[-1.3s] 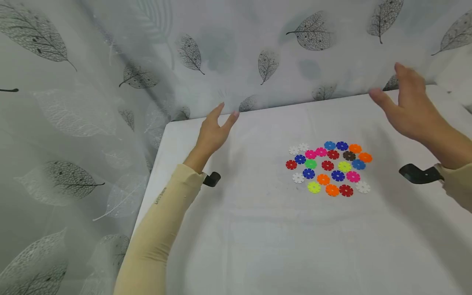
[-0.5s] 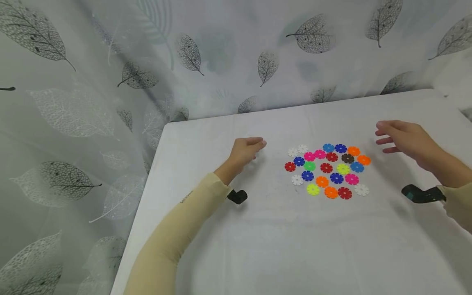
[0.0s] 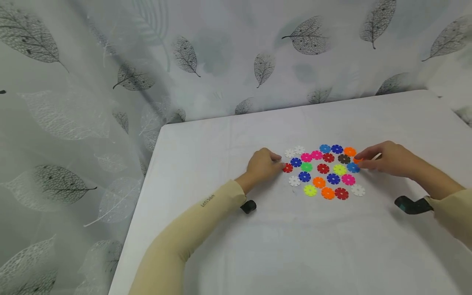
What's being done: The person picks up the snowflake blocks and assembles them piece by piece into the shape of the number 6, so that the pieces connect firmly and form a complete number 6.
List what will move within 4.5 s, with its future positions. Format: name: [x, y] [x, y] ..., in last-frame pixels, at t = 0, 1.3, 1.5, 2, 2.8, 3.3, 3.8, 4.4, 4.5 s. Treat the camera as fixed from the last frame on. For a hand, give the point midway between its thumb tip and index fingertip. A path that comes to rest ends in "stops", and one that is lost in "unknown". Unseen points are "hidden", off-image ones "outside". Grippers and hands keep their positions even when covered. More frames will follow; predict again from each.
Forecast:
red snowflake block: [288, 168] [283, 163] [282, 164] [290, 166] [292, 166] [290, 168] [292, 172] [288, 183] [288, 185]
light blue snowflake block: [353, 167] [347, 167] [334, 164] [304, 159] [300, 159] [297, 160] [297, 164] hidden hidden
left hand: [284, 162] [284, 162] [282, 162] [291, 165] [293, 165] [292, 166] [292, 170] [297, 177] [298, 179]
right hand: [361, 163] [350, 168] [338, 165] [310, 159] [305, 158] [303, 161] [302, 165] [301, 175] [301, 176]

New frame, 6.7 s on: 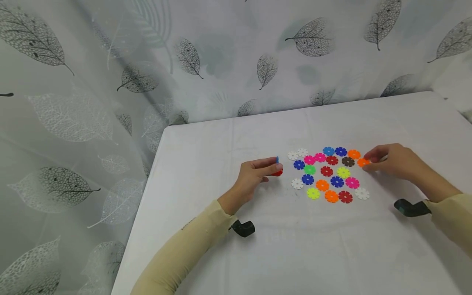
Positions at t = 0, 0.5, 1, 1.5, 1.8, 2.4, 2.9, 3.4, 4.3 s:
red snowflake block: [277, 171] [279, 174] [283, 179] [283, 182] [283, 183] [282, 181] [281, 182] [280, 180] [277, 178]
light blue snowflake block: [277, 161] [280, 163] [285, 167] [286, 171] [286, 172] [286, 172] hidden hidden hidden
orange snowflake block: [364, 163] [348, 162] [308, 161] [292, 161] [291, 164] [289, 164] [289, 166] [287, 164] [281, 160]
left hand: [281, 162] [284, 165] [289, 169] [290, 173] [291, 173] [292, 172] [292, 170] [288, 167] [282, 161]
right hand: [369, 164] [353, 164] [311, 161] [297, 161] [296, 163] [294, 167] [294, 167] [306, 152] [352, 152]

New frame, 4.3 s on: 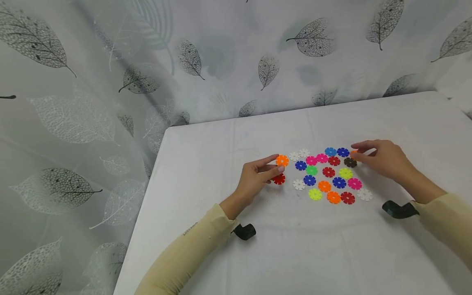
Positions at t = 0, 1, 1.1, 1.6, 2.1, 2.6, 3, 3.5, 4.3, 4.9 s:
red snowflake block: [279, 179] [281, 181] [281, 181] [284, 183] [288, 185] [291, 186] [291, 186] [291, 186] [291, 188] [287, 195]
light blue snowflake block: hidden hidden hidden hidden hidden hidden [294, 177] [293, 178] [292, 180] [288, 187]
orange snowflake block: [282, 161] [285, 164] [285, 164] [287, 165] [291, 167] [294, 168] [295, 166] [295, 167] [294, 169] [291, 176]
brown snowflake block: [350, 162] [350, 162] [349, 162] [344, 160] [322, 160] [309, 160] [305, 160] [302, 160] [302, 163] [299, 170]
left hand: [283, 162] [286, 164] [286, 164] [288, 165] [292, 168] [295, 168] [295, 168] [295, 168] [296, 170] [297, 173]
right hand: [354, 153] [355, 164] [355, 163] [348, 161] [327, 161] [314, 161] [311, 161] [310, 162] [308, 164] [305, 171]

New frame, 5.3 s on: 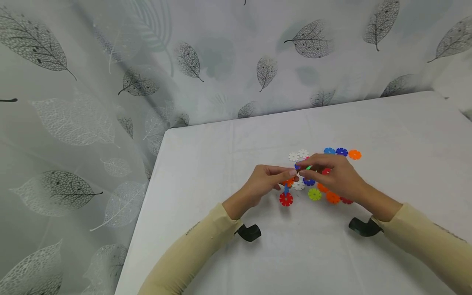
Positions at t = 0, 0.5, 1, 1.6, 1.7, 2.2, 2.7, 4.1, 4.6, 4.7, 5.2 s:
red snowflake block: [286, 199] [287, 195] [287, 193] [289, 194] [289, 194] [287, 192] [291, 196] [293, 202] [292, 204] stops
light blue snowflake block: [286, 190] [284, 186] [282, 184] [284, 186] [284, 186] [282, 184] [286, 187] [290, 194] [288, 195] [288, 196] [289, 200]
orange snowflake block: [288, 182] [281, 177] [279, 176] [280, 177] [280, 177] [279, 175] [283, 178] [287, 186] [285, 187] stops
brown snowflake block: [296, 170] [285, 166] [282, 164] [283, 165] [283, 165] [281, 164] [286, 167] hidden hidden hidden hidden
yellow snowflake block: [344, 173] [344, 173] [344, 173] [344, 173] [344, 173] [343, 172] [329, 165] [296, 166] [293, 168] [292, 169] [292, 172]
left hand: [297, 172] [288, 168] [285, 167] [285, 167] [286, 168] [284, 166] [288, 169] [295, 176] [294, 177] stops
right hand: [303, 170] [329, 137] [356, 128] [349, 167] [347, 170] [346, 172] [333, 166] [300, 164] [296, 167] stops

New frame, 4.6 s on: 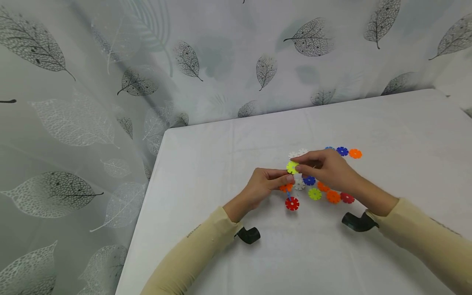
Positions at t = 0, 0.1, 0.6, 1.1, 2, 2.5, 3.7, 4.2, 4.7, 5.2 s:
orange snowflake block: [285, 187] [286, 188] [286, 190] [286, 192] [286, 190] [284, 189] [278, 181] [277, 181] [280, 183] [282, 185]
yellow snowflake block: [293, 167] [291, 168] [291, 171] [292, 173] [292, 172] [290, 171] [280, 163] [279, 163] [281, 165] [285, 167]
red snowflake block: [328, 171] [328, 171] [328, 171] [328, 171] [328, 171] [328, 171] [328, 171] [328, 171] [326, 173] [311, 168]
left hand: [294, 176] [295, 177] [296, 180] [297, 181] [296, 177] [292, 171] [282, 164] [281, 163] [283, 165] [287, 167]
right hand: [296, 166] [296, 166] [295, 169] [296, 171] [296, 172] [299, 162] [335, 148] [331, 170] [329, 174] [315, 169]

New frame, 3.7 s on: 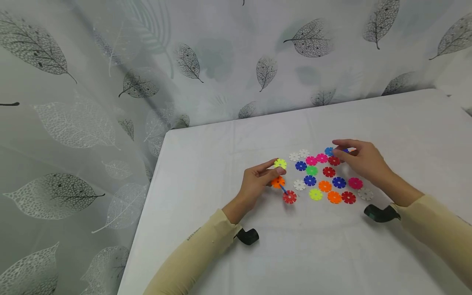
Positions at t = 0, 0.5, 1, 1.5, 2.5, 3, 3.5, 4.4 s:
red snowflake block: [290, 197] [290, 195] [292, 199] [294, 201] [296, 203] [298, 203] [300, 208] [312, 213]
light blue snowflake block: [284, 190] [284, 189] [286, 191] [288, 194] [290, 195] [293, 195] [294, 199] [303, 208]
orange snowflake block: [278, 182] [278, 181] [280, 184] [282, 186] [286, 187] [288, 187] [289, 189] [295, 200]
brown snowflake block: [281, 174] [281, 173] [283, 175] hidden hidden hidden hidden [292, 193]
yellow snowflake block: [280, 164] [279, 163] [282, 166] [285, 168] [289, 168] [291, 168] [292, 171] [292, 185]
red snowflake block: [329, 172] [329, 172] [327, 174] [311, 168] [297, 160] [299, 162] [300, 164] [300, 171]
left hand: [282, 164] [281, 163] [283, 166] [287, 167] [290, 168] [293, 168] [295, 171] [298, 175]
right hand: [335, 148] [332, 170] [330, 174] [316, 169] [302, 161] [303, 163] [306, 167] [304, 175]

